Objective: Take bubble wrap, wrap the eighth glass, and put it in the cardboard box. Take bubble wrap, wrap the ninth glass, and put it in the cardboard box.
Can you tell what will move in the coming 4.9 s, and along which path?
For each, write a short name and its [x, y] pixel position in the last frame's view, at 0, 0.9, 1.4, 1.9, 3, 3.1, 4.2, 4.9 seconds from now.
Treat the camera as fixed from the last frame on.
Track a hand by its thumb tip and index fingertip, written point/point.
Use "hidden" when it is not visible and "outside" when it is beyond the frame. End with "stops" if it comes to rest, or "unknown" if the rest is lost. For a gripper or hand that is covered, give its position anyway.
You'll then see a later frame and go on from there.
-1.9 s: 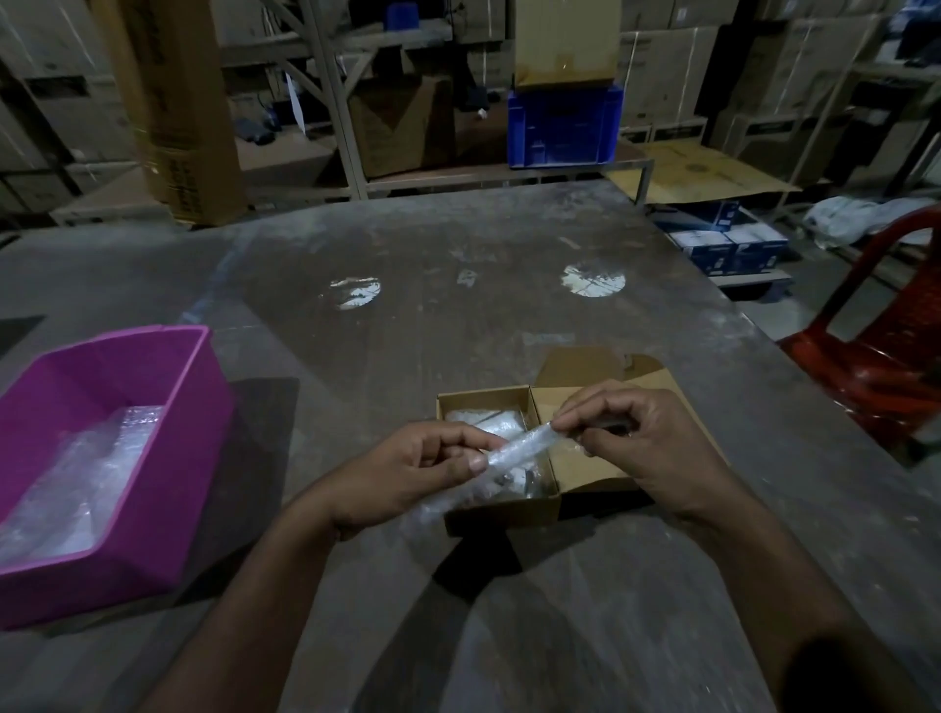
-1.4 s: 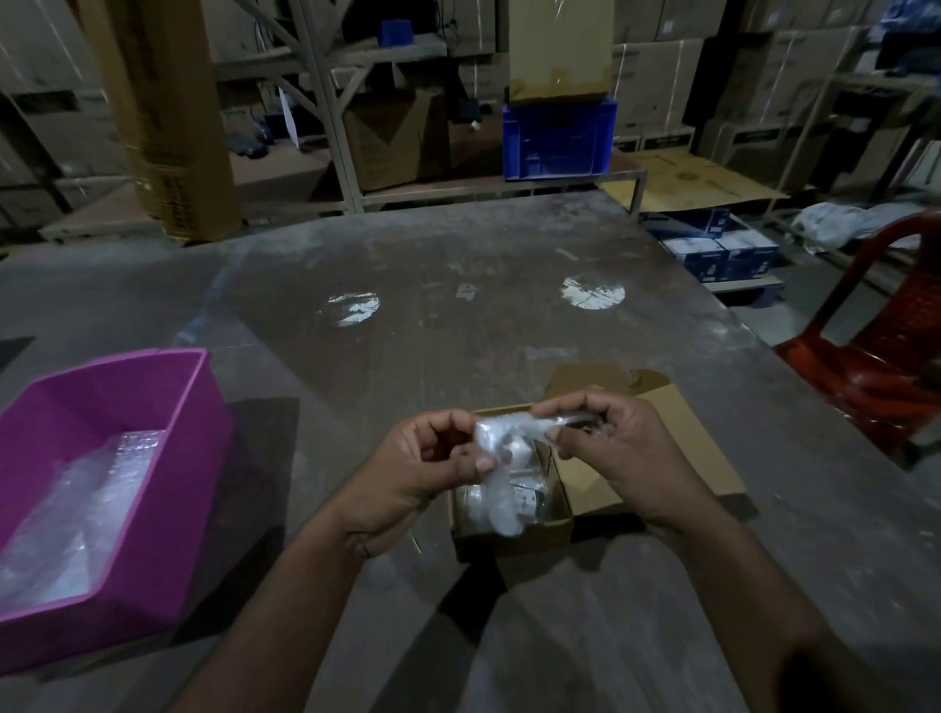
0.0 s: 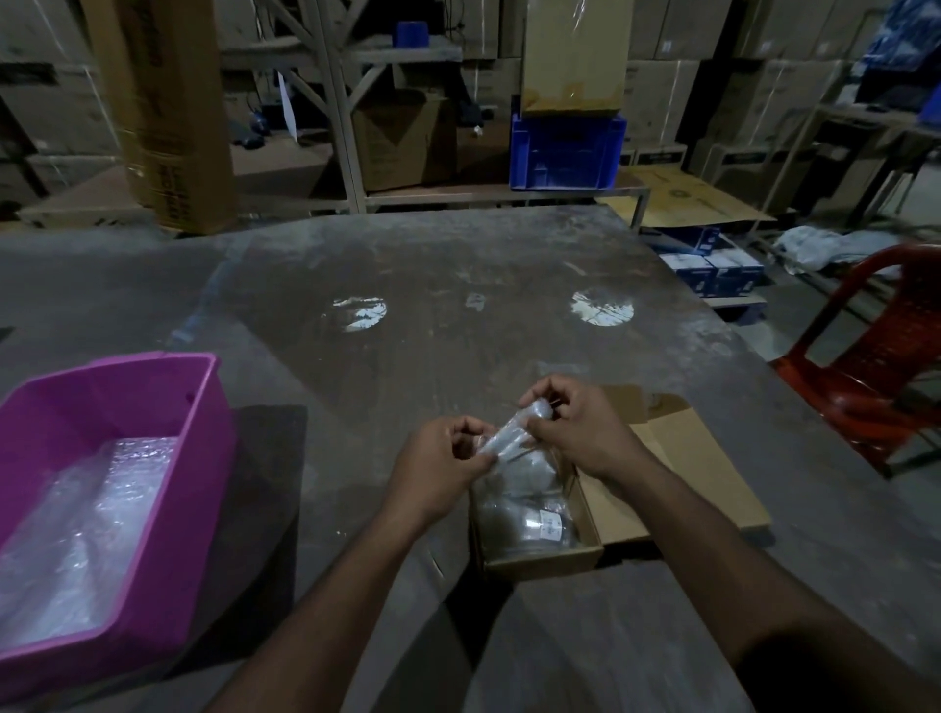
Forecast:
bubble wrap sheet: [513, 432] [513, 444] [515, 449] [509, 454] [509, 454] [509, 454] hidden hidden
bubble wrap sheet: [85, 532] [85, 532] [85, 532] [85, 532] [85, 532] [70, 529] [337, 524] [352, 531]
left hand: [498, 457]/[498, 443] [469, 453]/[476, 457] [472, 455]/[477, 456] [420, 435]/[425, 439] [93, 574]/[67, 527] [96, 581]/[94, 513] [303, 487]/[318, 435] [273, 427]/[281, 443]
right hand: [531, 425]/[524, 410] [546, 441]/[535, 442] [551, 439]/[531, 439] [514, 502]/[473, 497] [74, 546]/[81, 510] [83, 556]/[87, 498] [403, 437]/[384, 435] [425, 492]/[427, 483]

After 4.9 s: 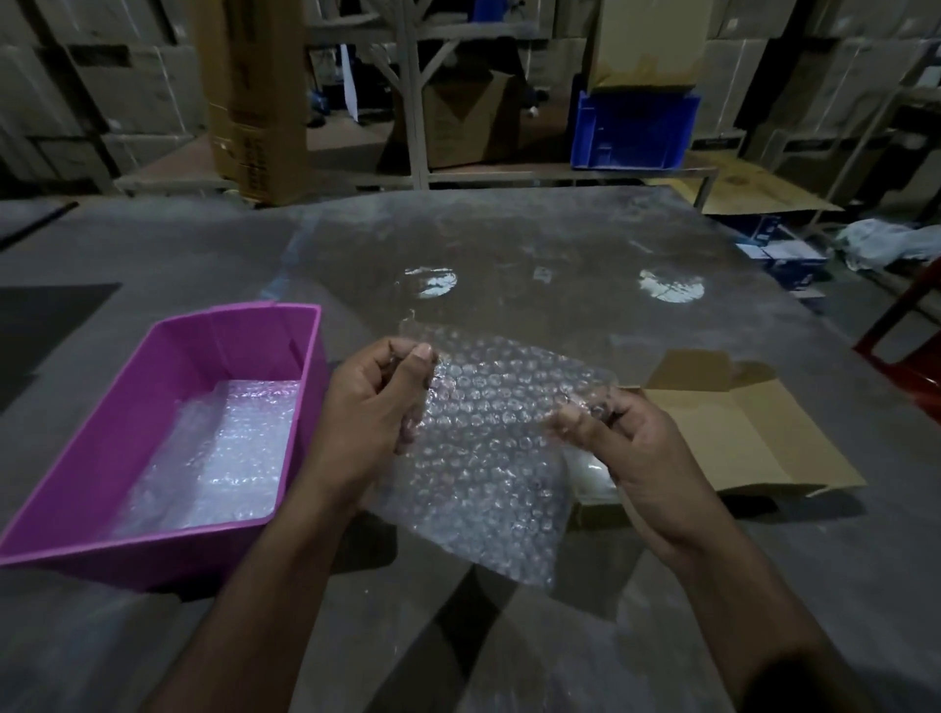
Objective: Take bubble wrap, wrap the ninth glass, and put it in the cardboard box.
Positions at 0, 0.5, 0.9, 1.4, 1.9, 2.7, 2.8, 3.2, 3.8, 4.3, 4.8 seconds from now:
bubble wrap sheet: [490, 448] [464, 452] [477, 461] [482, 452] [490, 441] [498, 422] [498, 420] [503, 417] [510, 417] [502, 414] [501, 412]
left hand: [425, 350]/[431, 365] [376, 395]/[389, 398] [431, 422]/[427, 390] [435, 394]/[430, 387] [429, 396]/[454, 384] [434, 393]/[431, 382] [427, 387]/[430, 385] [459, 416]/[461, 397] [437, 400]/[464, 386] [452, 408]/[453, 405] [466, 432]/[471, 396]
right hand: [567, 412]/[562, 407] [547, 402]/[557, 400] [534, 427]/[541, 407] [550, 400]/[557, 413] [566, 393]/[551, 381] [561, 405]/[556, 392] [564, 405]/[550, 383] [551, 422]/[552, 409] [552, 424]/[546, 397] [564, 409]/[552, 383] [545, 421]/[544, 412]

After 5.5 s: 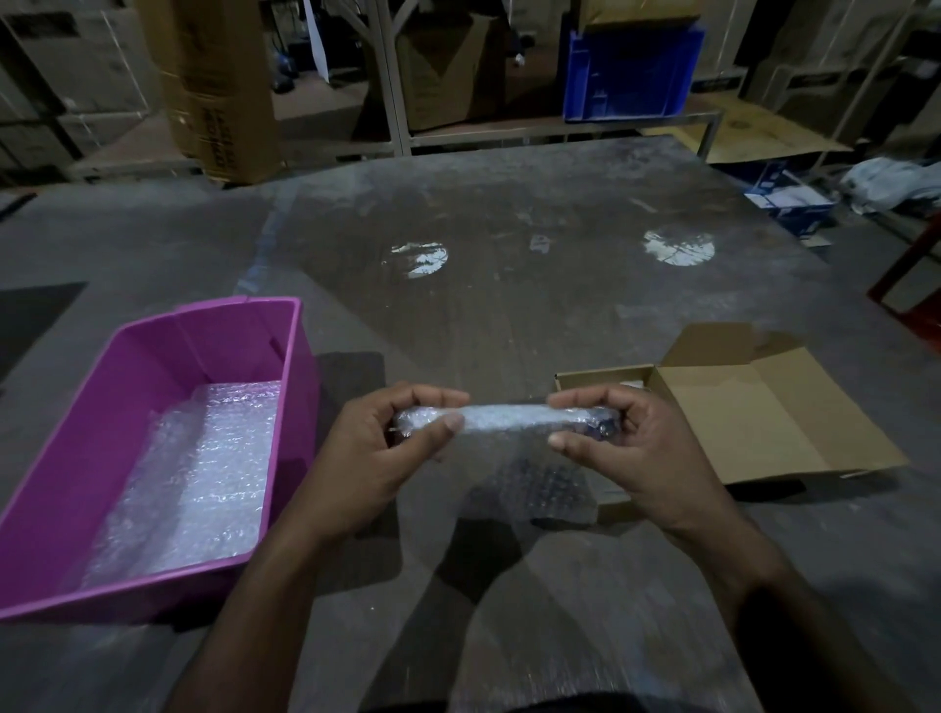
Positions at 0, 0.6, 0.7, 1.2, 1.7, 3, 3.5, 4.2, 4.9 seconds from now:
bubble wrap sheet: [507, 420] [510, 431] [509, 431] [513, 418] [517, 426] [510, 416] [510, 427] [491, 434] [504, 448]
left hand: [455, 423]/[467, 402] [456, 420]/[455, 387] [451, 413]/[445, 401] [466, 437]/[470, 417] [442, 407]/[455, 406] [464, 422]/[459, 418] [470, 427]/[478, 411] [462, 407]/[463, 411] [480, 424]/[497, 412]
right hand: [553, 440]/[554, 406] [565, 413]/[556, 379] [569, 407]/[553, 380] [566, 417]/[557, 415] [555, 432]/[552, 389] [565, 407]/[552, 406] [557, 427]/[563, 406] [505, 461]/[507, 438] [505, 467]/[517, 448]

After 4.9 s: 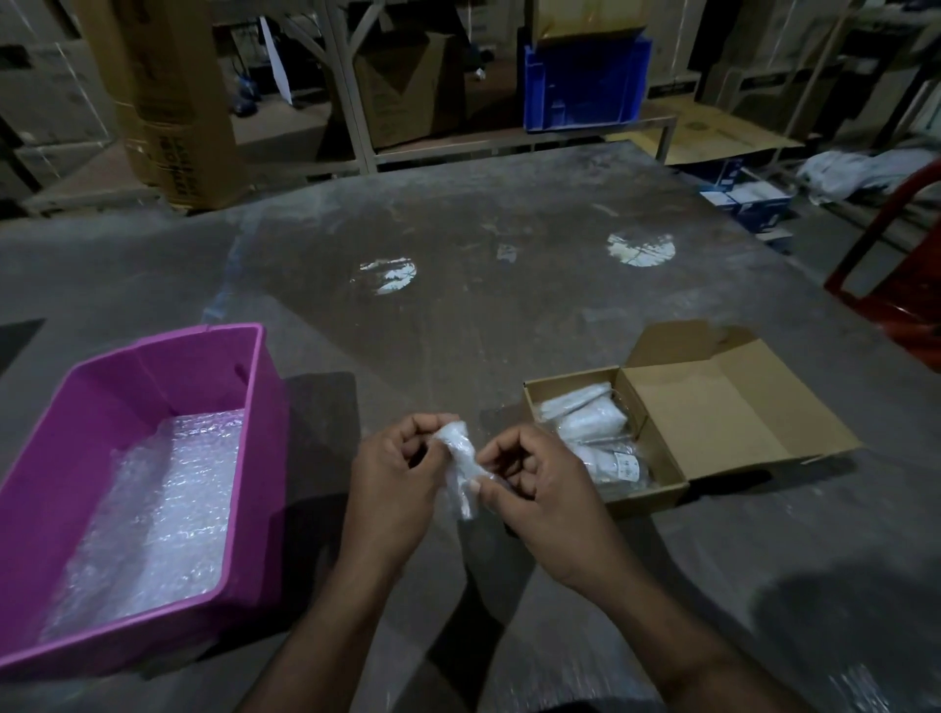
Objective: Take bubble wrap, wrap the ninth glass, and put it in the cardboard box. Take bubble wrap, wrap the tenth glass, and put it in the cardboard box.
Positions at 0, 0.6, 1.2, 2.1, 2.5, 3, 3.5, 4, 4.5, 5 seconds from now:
bubble wrap sheet: [462, 463] [551, 448] [581, 428] [572, 445] [574, 448] [579, 447] [616, 441] stops
left hand: [445, 439]/[461, 426] [537, 442]/[544, 416] [584, 430]/[575, 404] [564, 429]/[560, 430] [564, 430]/[570, 433] [552, 425]/[558, 426] [384, 392]/[387, 392] [144, 504]/[143, 491] [138, 539]/[135, 503] [132, 562]/[127, 519]
right hand: [470, 481]/[480, 461] [577, 465]/[583, 450] [612, 435]/[603, 421] [614, 437]/[589, 433] [628, 446]/[588, 436] [640, 451]/[598, 429] [481, 449]/[447, 455] [181, 493]/[158, 498] [192, 547]/[203, 546] [223, 471]/[202, 480]

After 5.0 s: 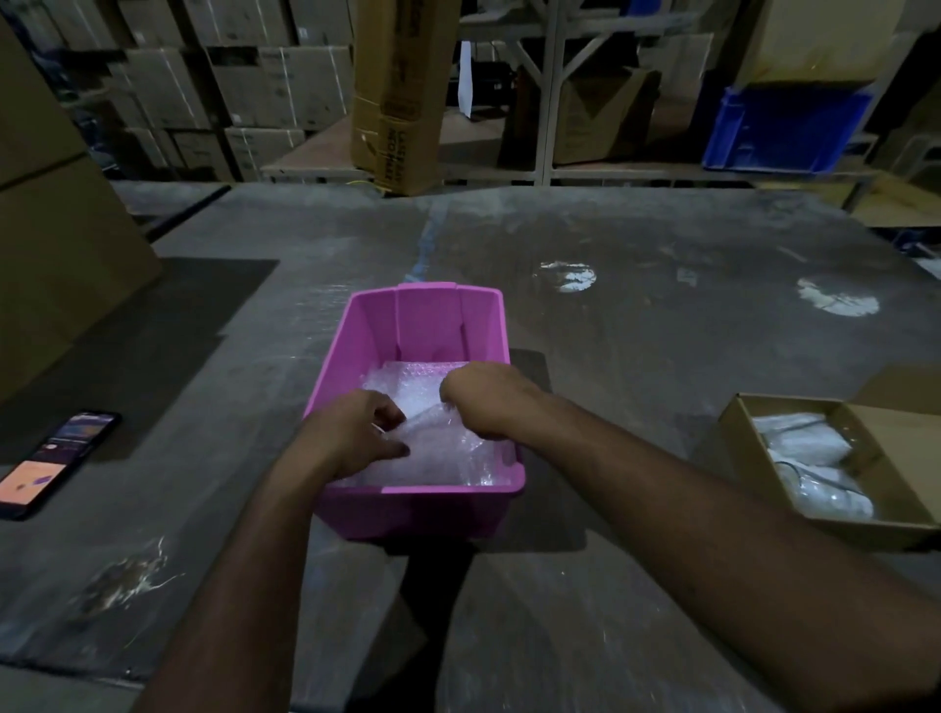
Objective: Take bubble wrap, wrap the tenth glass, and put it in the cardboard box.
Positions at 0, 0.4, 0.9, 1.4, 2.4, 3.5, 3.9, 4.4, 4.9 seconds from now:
bubble wrap sheet: [434, 444] [421, 445] [420, 434] [415, 428] [674, 346] [692, 367] [709, 418] [733, 427] [734, 436]
left hand: [408, 453]/[401, 420] [379, 416]/[387, 416] [373, 457]/[384, 461] [430, 477]/[398, 475] [656, 355]/[629, 354] [667, 375]/[632, 355] [664, 417]/[620, 344] [704, 430]/[693, 389] [693, 429]/[678, 411]
right hand: [484, 401]/[460, 404] [439, 433]/[433, 386] [469, 425]/[456, 425] [459, 407]/[448, 415] [746, 280]/[765, 241] [752, 407]/[763, 391] [768, 416]/[763, 380] [763, 431]/[768, 393] [779, 414]/[771, 393]

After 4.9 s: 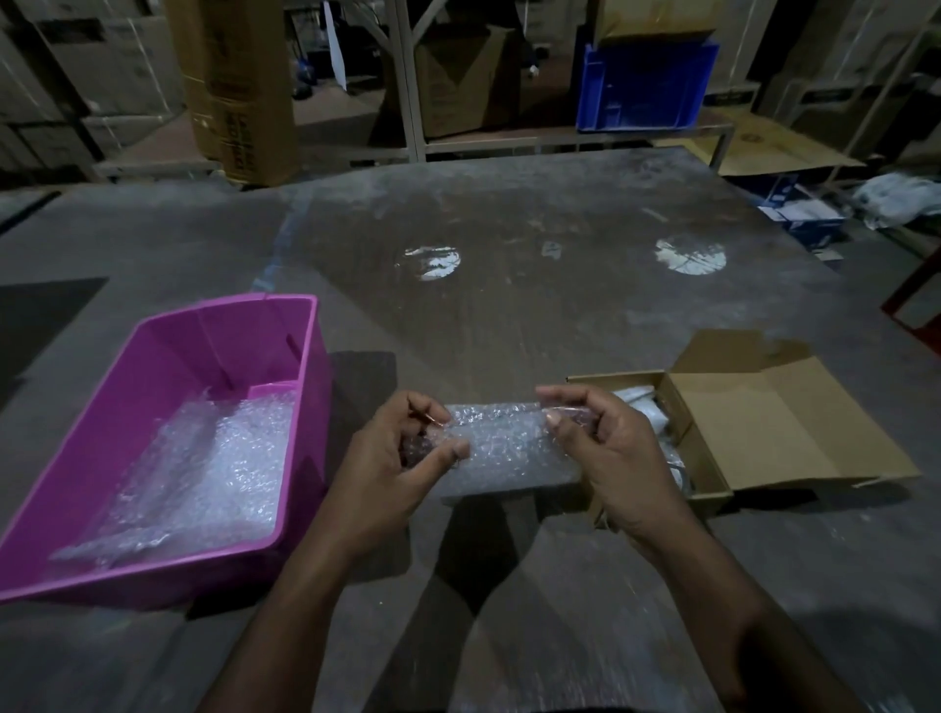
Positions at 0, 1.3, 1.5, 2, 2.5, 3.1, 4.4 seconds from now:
bubble wrap sheet: [503, 445] [508, 461] [506, 466] [504, 461] [504, 458] [501, 456] [504, 445]
left hand: [462, 444]/[448, 425] [483, 454]/[488, 420] [478, 448]/[479, 433] [461, 425]/[474, 393] [435, 408]/[456, 404] [470, 448]/[466, 409] [466, 432]/[469, 414]
right hand: [552, 414]/[539, 393] [534, 446]/[533, 418] [540, 435]/[531, 429] [553, 422]/[532, 399] [544, 433]/[535, 420] [546, 446]/[540, 415] [551, 423]/[540, 423]

